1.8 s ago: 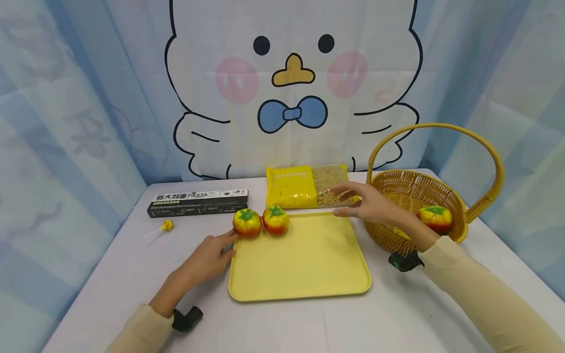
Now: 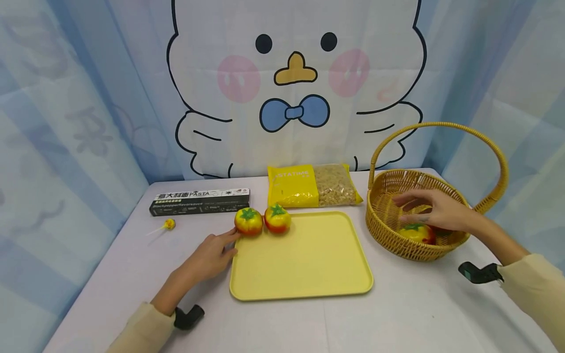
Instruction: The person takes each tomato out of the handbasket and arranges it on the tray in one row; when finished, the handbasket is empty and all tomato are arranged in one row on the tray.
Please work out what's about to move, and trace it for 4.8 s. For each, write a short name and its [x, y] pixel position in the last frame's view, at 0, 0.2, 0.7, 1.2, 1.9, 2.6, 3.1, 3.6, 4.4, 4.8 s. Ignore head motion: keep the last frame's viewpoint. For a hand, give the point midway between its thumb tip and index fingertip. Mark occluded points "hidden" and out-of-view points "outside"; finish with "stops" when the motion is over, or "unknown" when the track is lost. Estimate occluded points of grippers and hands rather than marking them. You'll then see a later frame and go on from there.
red and yellow tomato: [418, 234] [418, 234] [418, 234] [415, 233] [415, 234] [414, 231] [409, 224] [405, 213] [392, 206] [386, 202]
right hand: [397, 212] [401, 215] [408, 223] [409, 229] [410, 232] [407, 229] [402, 220] [399, 210] [386, 203] [380, 199]

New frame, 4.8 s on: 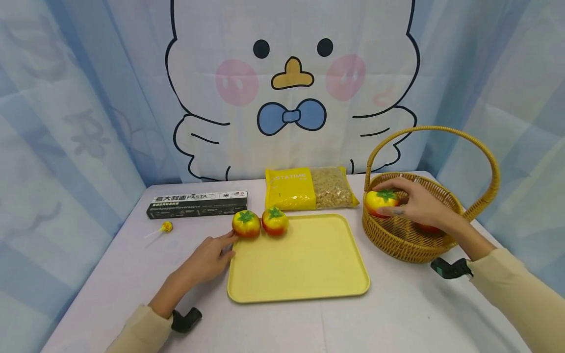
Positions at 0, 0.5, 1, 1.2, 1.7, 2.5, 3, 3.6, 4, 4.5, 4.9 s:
red and yellow tomato: [381, 204] [371, 202] [359, 201] [353, 202] [339, 204] [320, 209] [310, 213] [304, 215] [302, 217] stops
right hand: [376, 201] [366, 200] [354, 200] [349, 201] [335, 202] [315, 207] [306, 212] [298, 213] [296, 216] stops

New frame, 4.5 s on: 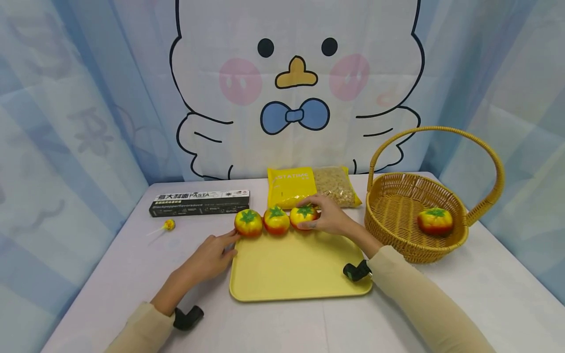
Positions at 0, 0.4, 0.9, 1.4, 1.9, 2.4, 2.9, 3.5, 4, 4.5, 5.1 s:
right hand: [298, 217] [299, 217] [300, 214] [312, 210] [333, 207] [362, 199] [383, 197] [403, 199] [411, 201] [410, 207] [414, 214]

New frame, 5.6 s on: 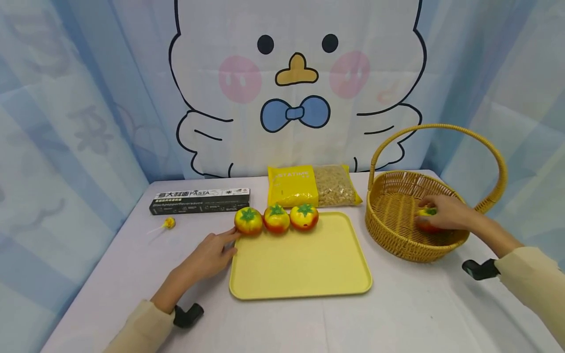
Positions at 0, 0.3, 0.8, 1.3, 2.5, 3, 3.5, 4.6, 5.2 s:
red and yellow tomato: [431, 220] [430, 224] [429, 227] [426, 225] [407, 212] [400, 208] [393, 203] [360, 197] [340, 201]
right hand: [418, 213] [417, 216] [421, 225] [420, 221] [402, 211] [396, 206] [390, 199] [358, 194] [338, 197]

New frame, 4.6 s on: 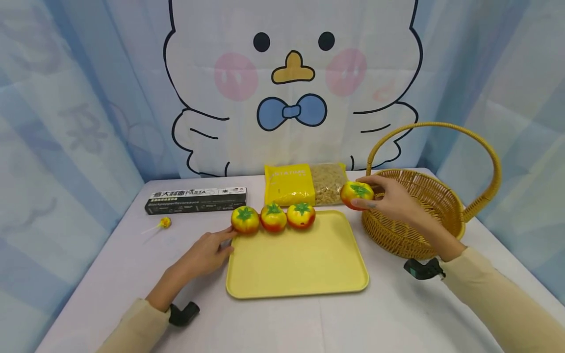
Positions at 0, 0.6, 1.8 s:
red and yellow tomato: [357, 195] [337, 200] [330, 212]
right hand: [355, 193] [335, 196] [328, 206]

